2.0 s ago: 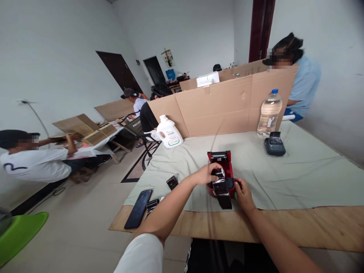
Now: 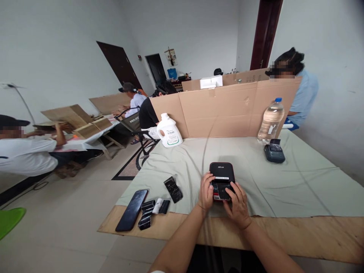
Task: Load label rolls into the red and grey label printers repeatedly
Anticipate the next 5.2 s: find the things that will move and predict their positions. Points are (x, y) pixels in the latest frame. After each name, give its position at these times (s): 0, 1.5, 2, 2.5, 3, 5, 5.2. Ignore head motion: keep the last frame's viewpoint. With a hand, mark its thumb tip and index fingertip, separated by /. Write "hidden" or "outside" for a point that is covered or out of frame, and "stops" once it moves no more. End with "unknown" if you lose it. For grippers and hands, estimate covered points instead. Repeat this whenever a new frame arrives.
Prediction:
red and black label printer: (222, 180) (220, 182) (190, 153) (180, 152) (172, 150) stops
grey label printer: (274, 153) (274, 153) (274, 153) (274, 153) (274, 153) (218, 191) (221, 196)
left hand: (211, 187)/(215, 178) (212, 192)/(209, 178) (179, 152)/(183, 153) unknown
right hand: (226, 199)/(226, 188) (235, 192)/(232, 181) (224, 196)/(221, 186) (224, 195)/(221, 187) (224, 196)/(221, 197) (224, 197)/(227, 185) (235, 181)/(228, 175)

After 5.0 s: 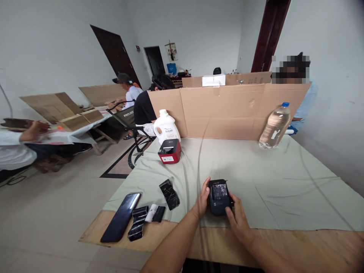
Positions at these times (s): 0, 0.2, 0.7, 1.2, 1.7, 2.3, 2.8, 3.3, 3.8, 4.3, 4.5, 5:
grey label printer: (219, 197) (222, 204) (222, 207) (223, 207) (224, 200) stops
black label roll with loose tail: (220, 190) (220, 190) (220, 190) (220, 190) (220, 190) (220, 190) (220, 190) (220, 190) (220, 190) (233, 203) (231, 204) (228, 204)
right hand: (227, 206)/(230, 192) (239, 190)/(231, 181) (227, 206)/(223, 208) (224, 214)/(224, 215) (228, 201)/(228, 188) (227, 203)/(233, 185) (235, 196)/(233, 187) (235, 183)/(234, 192) (233, 187)/(232, 194) stops

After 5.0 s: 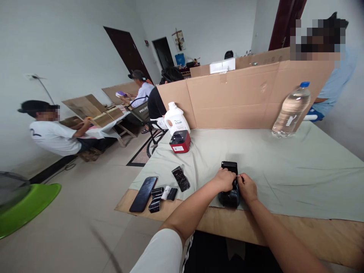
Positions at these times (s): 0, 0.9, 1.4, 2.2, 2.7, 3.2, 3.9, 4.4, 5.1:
black label roll with loose tail: (231, 187) (229, 187) (196, 188) (177, 191) stops
white label roll with black tail: (169, 193) (169, 193) (169, 193) (164, 190) (211, 215) (230, 185) stops
left hand: (231, 185)/(235, 182) (230, 184)/(235, 177) (195, 180)/(195, 174) (167, 196)/(166, 191) (208, 220)/(209, 208) (230, 188)/(231, 181) (222, 180)/(223, 175) (225, 181)/(227, 176) (221, 173)/(221, 163)
right hand: (238, 176)/(237, 180) (237, 175)/(237, 177) (238, 176)/(237, 175) (237, 176)/(237, 175) (237, 176)/(236, 175) (238, 176)/(236, 175) (235, 197)/(231, 192) (238, 187)/(235, 181) (239, 195)/(235, 192)

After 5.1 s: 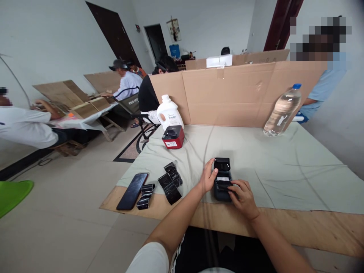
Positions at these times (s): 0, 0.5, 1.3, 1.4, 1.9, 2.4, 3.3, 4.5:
red and black label printer: (173, 136) (173, 136) (173, 136) (173, 136) (173, 136) (173, 136) (175, 136) (220, 167)
grey label printer: (222, 182) (223, 185) (223, 184) (221, 185) (232, 168) (275, 147) (278, 150) (278, 150)
left hand: (215, 170)/(215, 160) (216, 177)/(223, 175) (215, 178)/(223, 179) (212, 177)/(221, 178) (212, 173)/(215, 175) (216, 177)/(218, 179) (182, 132)/(174, 130) (228, 183)/(218, 171)
right hand: (231, 190)/(228, 188) (230, 191)/(228, 190) (219, 195)/(224, 181) (216, 195)/(223, 180) (231, 176)/(235, 162) (268, 152)/(277, 145) (245, 175)/(250, 168) (246, 174)/(249, 167)

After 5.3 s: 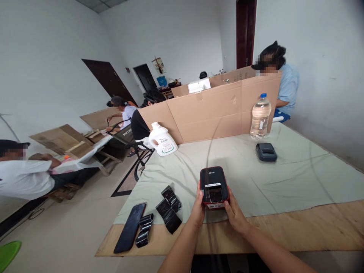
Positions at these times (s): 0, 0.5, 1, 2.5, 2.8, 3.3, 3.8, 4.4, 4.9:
black label roll with white core: hidden hidden hidden (221, 185) (212, 185) (150, 206) (152, 201) (153, 196) (153, 196)
black label roll with loose tail: (171, 198) (171, 198) (171, 198) (171, 198) (171, 198) (171, 198) (170, 199) (198, 204) (220, 194)
left hand: (199, 189)/(201, 180) (203, 191)/(206, 181) (207, 197)/(206, 174) (217, 187)/(221, 180) (211, 189)/(213, 180) (150, 200)/(153, 195) (165, 193)/(166, 187) (201, 206)/(204, 195) (221, 190)/(222, 185)
right hand: (226, 202)/(228, 186) (231, 205)/(234, 188) (225, 198)/(231, 181) (237, 191)/(232, 183) stops

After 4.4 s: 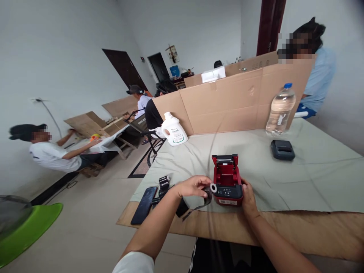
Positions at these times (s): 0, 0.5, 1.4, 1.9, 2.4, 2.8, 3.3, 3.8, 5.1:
black label roll with loose tail: (207, 193) (228, 187) (229, 188) (228, 191) (226, 191) (225, 188) (227, 183) (227, 183) hidden
left hand: (209, 195)/(212, 186) (229, 182)/(231, 178) (215, 162)/(214, 154) (214, 185)/(220, 179) (214, 187)/(220, 181) (214, 187)/(221, 182) (213, 190)/(212, 177) (217, 190)/(214, 174) unknown
right hand: (245, 185)/(240, 177) (245, 185)/(240, 178) (232, 200)/(229, 190) (224, 206)/(225, 192) (222, 199)/(229, 182) (222, 190)/(230, 179) (241, 194)/(239, 181) (244, 184)/(238, 179) (232, 189)/(230, 186)

